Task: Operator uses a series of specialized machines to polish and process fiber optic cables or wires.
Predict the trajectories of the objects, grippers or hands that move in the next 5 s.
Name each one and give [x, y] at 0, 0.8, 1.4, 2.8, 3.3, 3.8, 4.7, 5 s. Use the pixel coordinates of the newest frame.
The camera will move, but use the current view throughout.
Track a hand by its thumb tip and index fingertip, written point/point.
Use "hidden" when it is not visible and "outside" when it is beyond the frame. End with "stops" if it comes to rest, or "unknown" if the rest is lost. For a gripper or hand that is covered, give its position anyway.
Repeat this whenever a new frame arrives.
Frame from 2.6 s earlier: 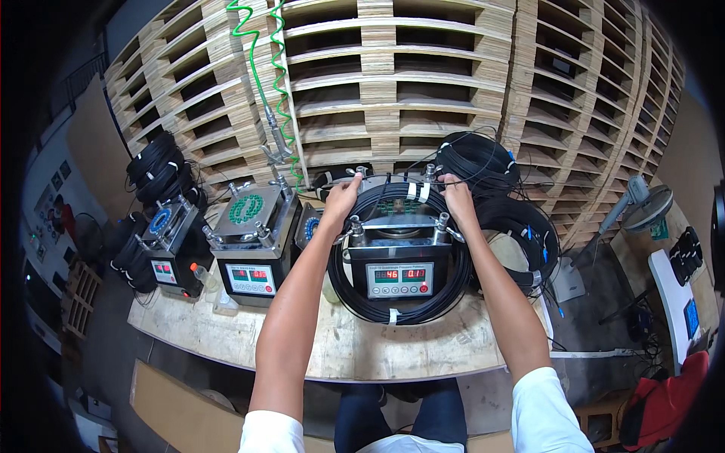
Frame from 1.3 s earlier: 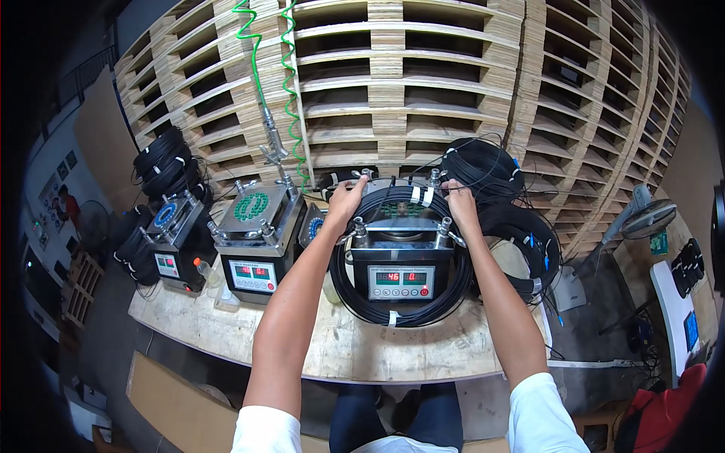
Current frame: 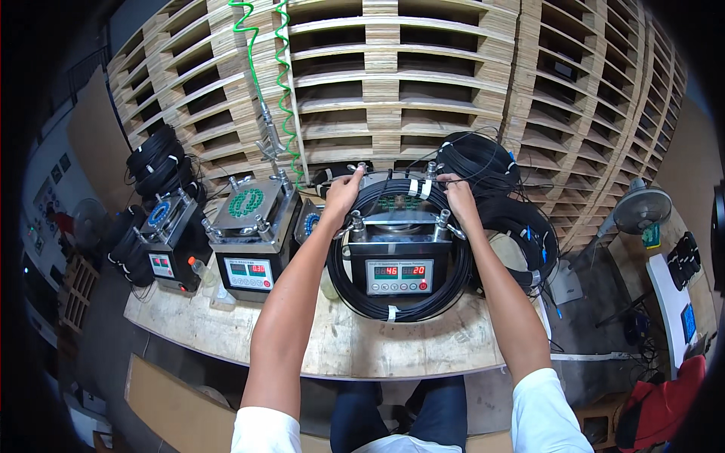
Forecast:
left hand: [360, 168]/[356, 181] [365, 165]/[360, 179] [360, 157]/[348, 169] [365, 158]/[350, 168] [365, 159]/[350, 168] [367, 158]/[344, 163] [368, 159]/[348, 164] [366, 159]/[349, 166]

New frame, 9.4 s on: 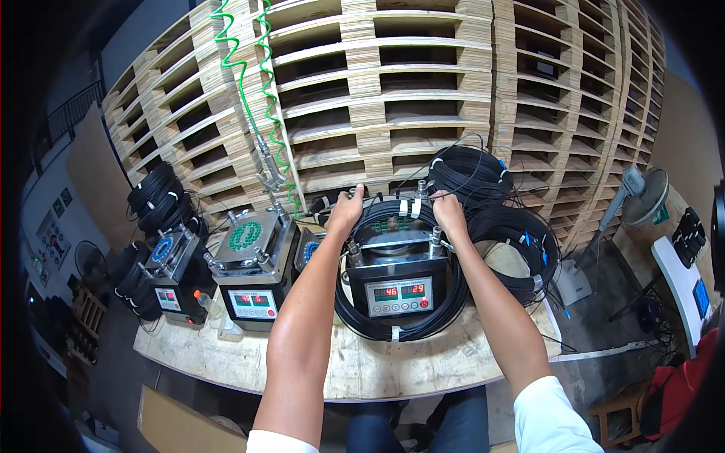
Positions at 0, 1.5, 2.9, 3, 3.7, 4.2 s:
right hand: [438, 193]/[434, 195] [438, 193]/[433, 193] [427, 177]/[422, 184] [428, 178]/[423, 185] [410, 186]/[405, 189] [442, 199]/[437, 197]

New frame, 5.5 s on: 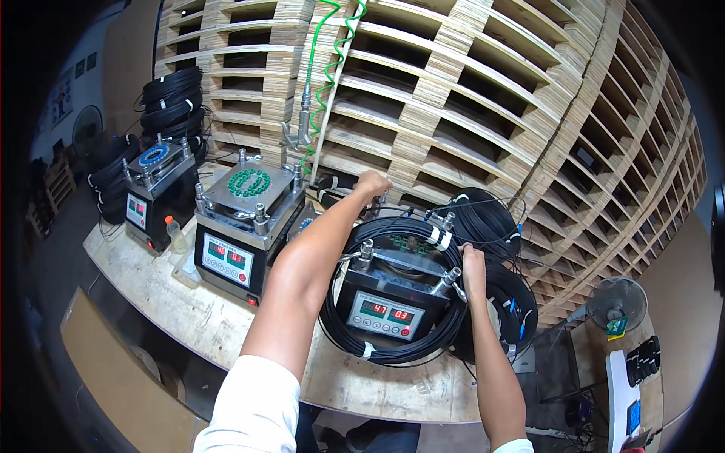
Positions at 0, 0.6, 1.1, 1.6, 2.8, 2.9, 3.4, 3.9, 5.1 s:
left hand: [391, 181]/[382, 187] [423, 173]/[413, 206] [377, 209]/[364, 208] [372, 265]/[357, 269] [389, 263]/[359, 242] [392, 263]/[361, 241] [391, 265]/[363, 242] [392, 268]/[363, 243] [393, 272]/[364, 247]
right hand: [468, 242]/[457, 250] [473, 245]/[462, 251] [475, 244]/[463, 250] [472, 244]/[461, 248] [465, 288]/[467, 293] [467, 286]/[469, 290] [467, 290]/[473, 292] [431, 278]/[437, 285] [435, 225]/[430, 219]

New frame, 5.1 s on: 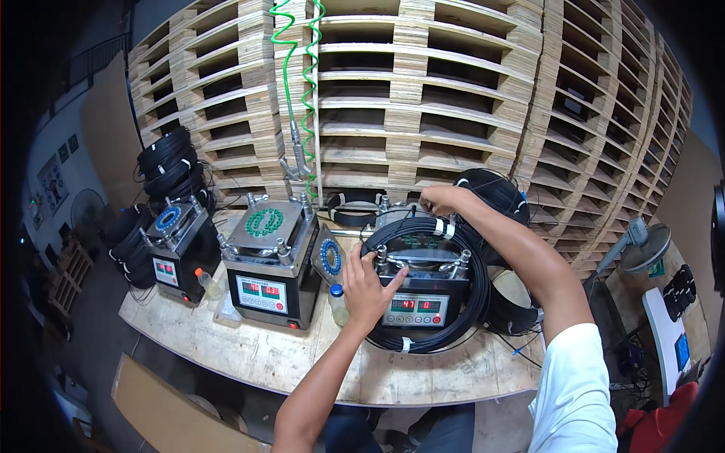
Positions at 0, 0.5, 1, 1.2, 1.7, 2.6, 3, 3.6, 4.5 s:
coiled black fiber optic cable with white tape and blue connectors: [420, 284] [421, 285] [426, 288] [433, 286] [432, 283] [433, 284] [435, 287] [432, 291] [421, 289]
left hand: [403, 270]/[372, 255] [400, 271]/[369, 255] [415, 197]/[409, 194] [412, 213]/[402, 207] [410, 215]/[395, 212] [417, 197]/[409, 197] [390, 212]/[390, 210] [386, 230]/[388, 227] [383, 356]/[395, 351]
right hand: [434, 215]/[427, 211] [444, 197]/[451, 192] [454, 208]/[459, 208] [452, 209]/[456, 209] [454, 209]/[459, 208] [453, 210]/[456, 209] [458, 209]/[462, 209] [459, 209]/[463, 210] [435, 349]/[427, 335]

